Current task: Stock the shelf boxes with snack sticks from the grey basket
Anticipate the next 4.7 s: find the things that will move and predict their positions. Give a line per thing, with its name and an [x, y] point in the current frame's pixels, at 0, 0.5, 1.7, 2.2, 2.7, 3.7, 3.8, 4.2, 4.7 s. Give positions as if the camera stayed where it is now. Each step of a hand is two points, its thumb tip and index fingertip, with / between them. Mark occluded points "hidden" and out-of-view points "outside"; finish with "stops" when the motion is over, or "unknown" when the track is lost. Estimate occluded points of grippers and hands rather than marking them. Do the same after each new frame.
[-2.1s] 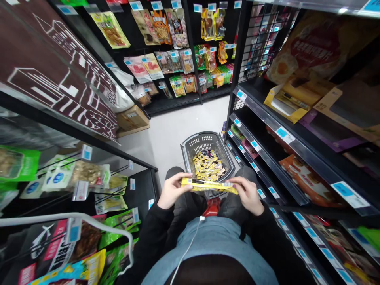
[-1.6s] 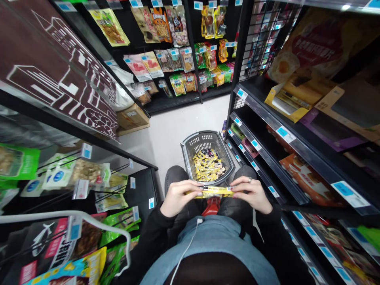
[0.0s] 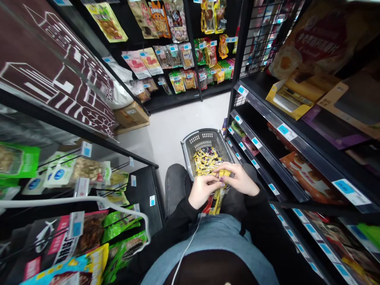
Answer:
long yellow snack stick: hidden hidden hidden hidden hidden [236, 167] [236, 169] [230, 178] [226, 184]
left hand: [226, 185]/[223, 187] [225, 205]/[225, 202] [190, 181]/[191, 181] [192, 184]/[196, 184] [193, 186]/[196, 188] [226, 183]/[227, 169] [228, 185]/[230, 172] [225, 182]/[224, 173] [215, 182]/[216, 181]
right hand: [218, 177]/[213, 175] [222, 168]/[219, 169] [247, 131]/[244, 132] unknown

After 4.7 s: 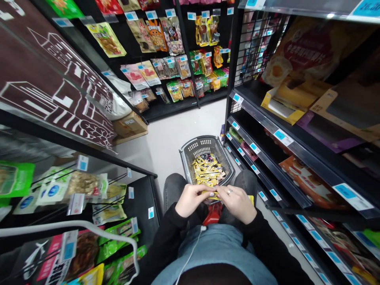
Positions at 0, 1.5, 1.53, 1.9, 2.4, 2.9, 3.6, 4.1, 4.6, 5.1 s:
long yellow snack stick: [226, 195] [215, 190] [215, 190] [216, 193] [220, 195] [221, 198] [226, 194] [227, 193] [221, 202] [218, 175]
left hand: [214, 194]/[216, 191] [199, 184]/[200, 180] [199, 184]/[199, 177] [200, 197]/[197, 187] [204, 203]/[204, 196] [227, 206]/[224, 200] [227, 226]/[227, 189] [224, 221]/[231, 199] [214, 233]/[224, 208] [213, 224]/[215, 206]
right hand: [219, 196]/[214, 187] [244, 200]/[228, 189] [245, 200]/[230, 190] [248, 196]/[244, 189] [246, 180]/[244, 179] [224, 177]/[221, 169] [222, 171]/[225, 170] [224, 171]/[224, 177] [227, 179]/[226, 176] [229, 163]/[230, 165]

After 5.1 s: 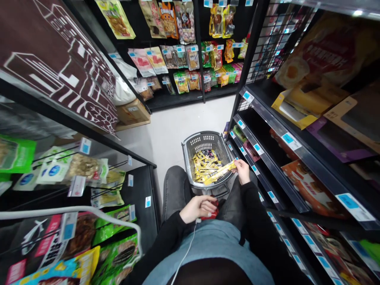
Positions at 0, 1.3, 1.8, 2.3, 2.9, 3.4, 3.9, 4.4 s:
long yellow snack stick: hidden hidden hidden [242, 178] [226, 181] [216, 190] [213, 191] [213, 191]

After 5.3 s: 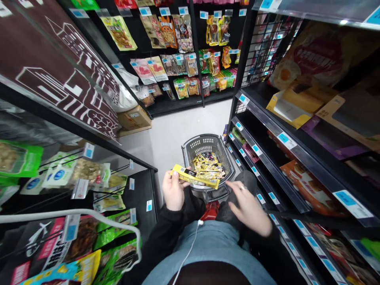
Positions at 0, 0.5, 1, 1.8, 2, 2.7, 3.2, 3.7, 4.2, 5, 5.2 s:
long yellow snack stick: [195, 177] [198, 181] [203, 179] [221, 184] [221, 187] [219, 193] [214, 196] [218, 190] [217, 189] [217, 195] [216, 195]
left hand: [180, 171]/[180, 175] [181, 172]/[181, 176] [184, 173]/[185, 176] [209, 186]/[203, 174] [209, 190]/[209, 184] [207, 190]/[206, 190] [210, 195]/[211, 196] [215, 194]/[217, 192] [221, 186]/[221, 186] [226, 183]/[221, 188] [228, 184]/[223, 178]

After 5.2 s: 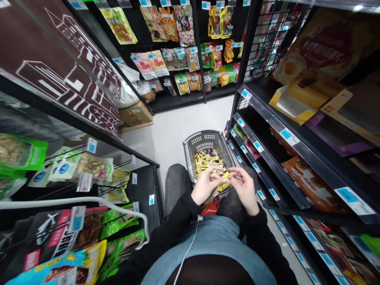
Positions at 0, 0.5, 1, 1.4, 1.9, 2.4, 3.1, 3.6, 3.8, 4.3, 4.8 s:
long yellow snack stick: [216, 190] [219, 197] [225, 197] [225, 184] [217, 197] [204, 172] hidden hidden hidden hidden hidden
yellow cardboard display box: [299, 99] [299, 99] [299, 99] [299, 99] [299, 99] [299, 99] [299, 99] [299, 99] [299, 99] [298, 91] [295, 69]
left hand: [228, 180]/[224, 173] [219, 210]/[223, 200] [214, 229]/[223, 208] [218, 194]/[219, 191] [209, 198]/[211, 198] [194, 173]/[194, 172] [202, 166]/[203, 166] stops
right hand: [230, 177]/[229, 172] [230, 173]/[229, 175] [233, 169]/[232, 171] [240, 168]/[241, 167] [231, 191]/[232, 192] [221, 168]/[219, 168] [251, 156]/[255, 150] [251, 156]/[253, 154] [249, 151]/[250, 151] [287, 109]/[287, 108] [283, 99]/[284, 98]

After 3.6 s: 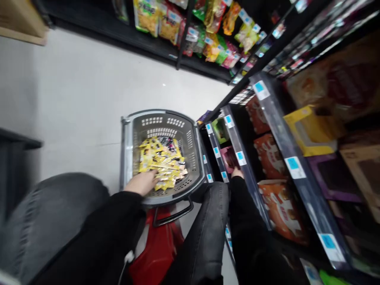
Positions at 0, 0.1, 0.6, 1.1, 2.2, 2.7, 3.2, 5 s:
yellow cardboard display box: [313, 129] [313, 129] [316, 122] [360, 97] outside outside outside hidden
right hand: [232, 171]/[233, 169] [235, 167]/[235, 167] [306, 139]/[302, 136] [342, 132]/[336, 129] outside outside outside unknown

